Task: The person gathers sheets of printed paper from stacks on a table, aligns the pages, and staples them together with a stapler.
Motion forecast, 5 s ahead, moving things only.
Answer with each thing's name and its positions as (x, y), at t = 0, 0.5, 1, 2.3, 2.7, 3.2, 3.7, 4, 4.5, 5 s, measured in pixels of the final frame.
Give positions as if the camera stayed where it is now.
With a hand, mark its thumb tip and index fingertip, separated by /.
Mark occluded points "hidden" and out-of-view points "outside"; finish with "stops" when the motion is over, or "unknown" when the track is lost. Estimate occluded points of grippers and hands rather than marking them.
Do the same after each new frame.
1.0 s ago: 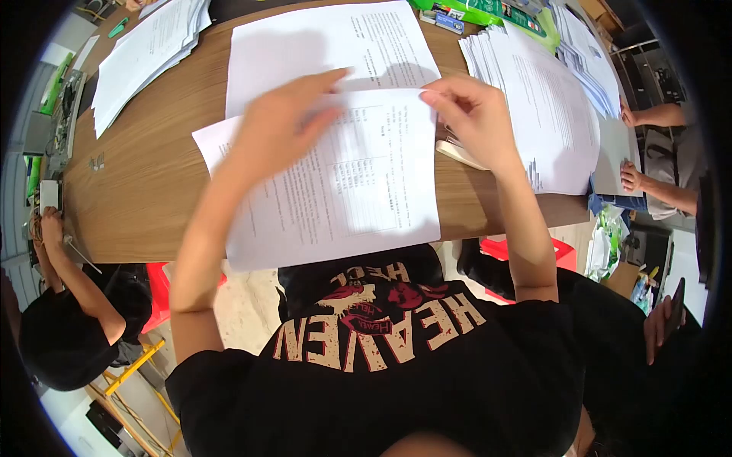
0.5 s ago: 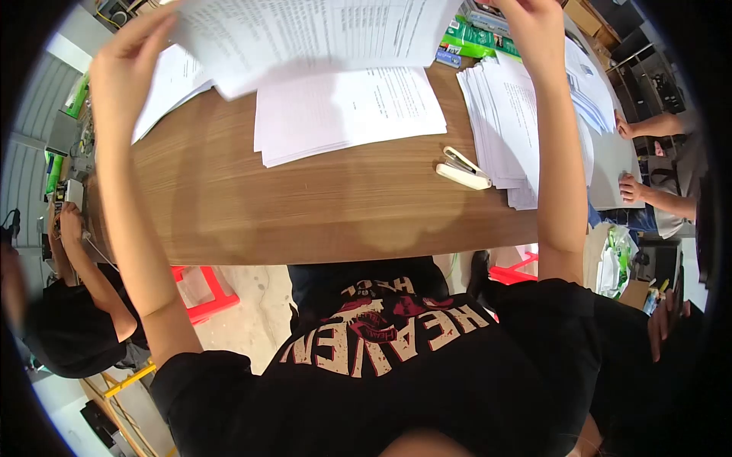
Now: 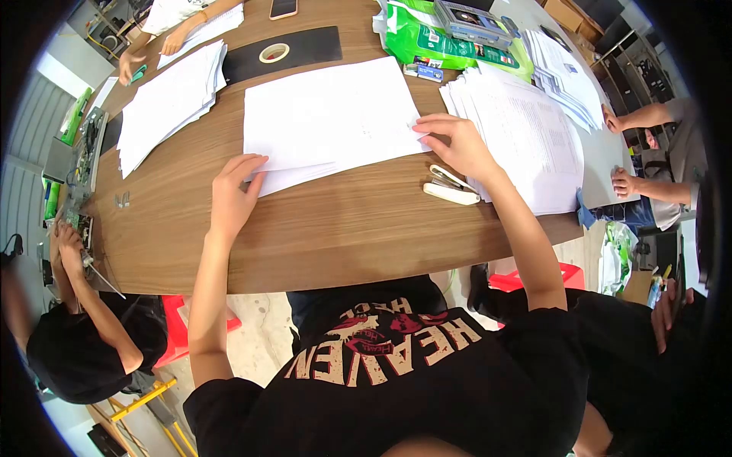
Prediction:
printed paper sheets with table: (332, 120) (345, 108) stops
printed paper sheets with paragraphs: (528, 137) (528, 137) (525, 145) (342, 196) (340, 202) (285, 145) (333, 182) (337, 211) (314, 212) (308, 206)
cream stapler: (451, 189) (451, 189) (451, 189) (451, 189) (451, 189) (569, 144) hidden hidden hidden hidden
left hand: (260, 172)/(265, 158) (273, 156)/(279, 161) (368, 152)/(370, 157) (228, 168)/(288, 158) (266, 217)/(264, 196) (222, 220)/(213, 200) (232, 226)/(222, 208) (226, 226)/(220, 208) (198, 216)/(194, 200) (205, 203)/(203, 189)
right hand: (426, 139)/(417, 128) (564, 115)/(558, 102) (527, 114)/(513, 86) (416, 195)/(417, 197) (409, 247)/(417, 213) (558, 155)/(553, 132) (454, 183)/(460, 151) (429, 122)/(410, 102) (389, 151)/(374, 122) (392, 151)/(384, 142)

